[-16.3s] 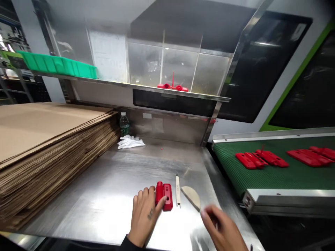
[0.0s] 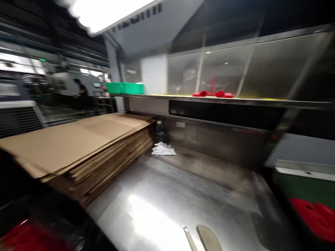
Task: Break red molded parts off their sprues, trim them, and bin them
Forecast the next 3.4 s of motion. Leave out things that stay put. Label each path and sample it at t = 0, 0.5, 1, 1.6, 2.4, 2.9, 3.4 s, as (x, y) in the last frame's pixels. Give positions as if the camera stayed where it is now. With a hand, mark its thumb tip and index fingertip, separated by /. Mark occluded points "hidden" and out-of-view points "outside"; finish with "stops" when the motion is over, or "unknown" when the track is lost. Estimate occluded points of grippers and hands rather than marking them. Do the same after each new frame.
red molded housing: (309, 215) (309, 215) (320, 219) (205, 237) (171, 194) (152, 193) hidden
red molded housing with round hole: (329, 218) (329, 218) hidden hidden (220, 211) (189, 213) (173, 250)
red plastic sprue: hidden outside outside outside (185, 200) (165, 198) hidden

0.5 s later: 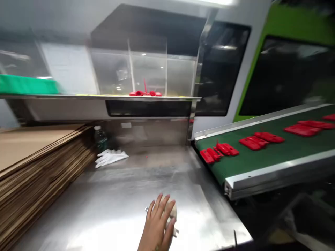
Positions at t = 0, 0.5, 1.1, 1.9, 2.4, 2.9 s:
red molded housing: (209, 155) (211, 157) (159, 203) (127, 192) (104, 205) hidden
red molded housing with round hole: (228, 149) hidden hidden (161, 184) (137, 201) (128, 237)
red plastic sprue: (218, 149) (218, 153) (164, 191) (137, 184) (118, 193) hidden
left hand: (171, 220)/(176, 203) (169, 214)/(174, 201) (133, 196)/(152, 186) (113, 191)/(123, 194) (106, 192)/(115, 195) unknown

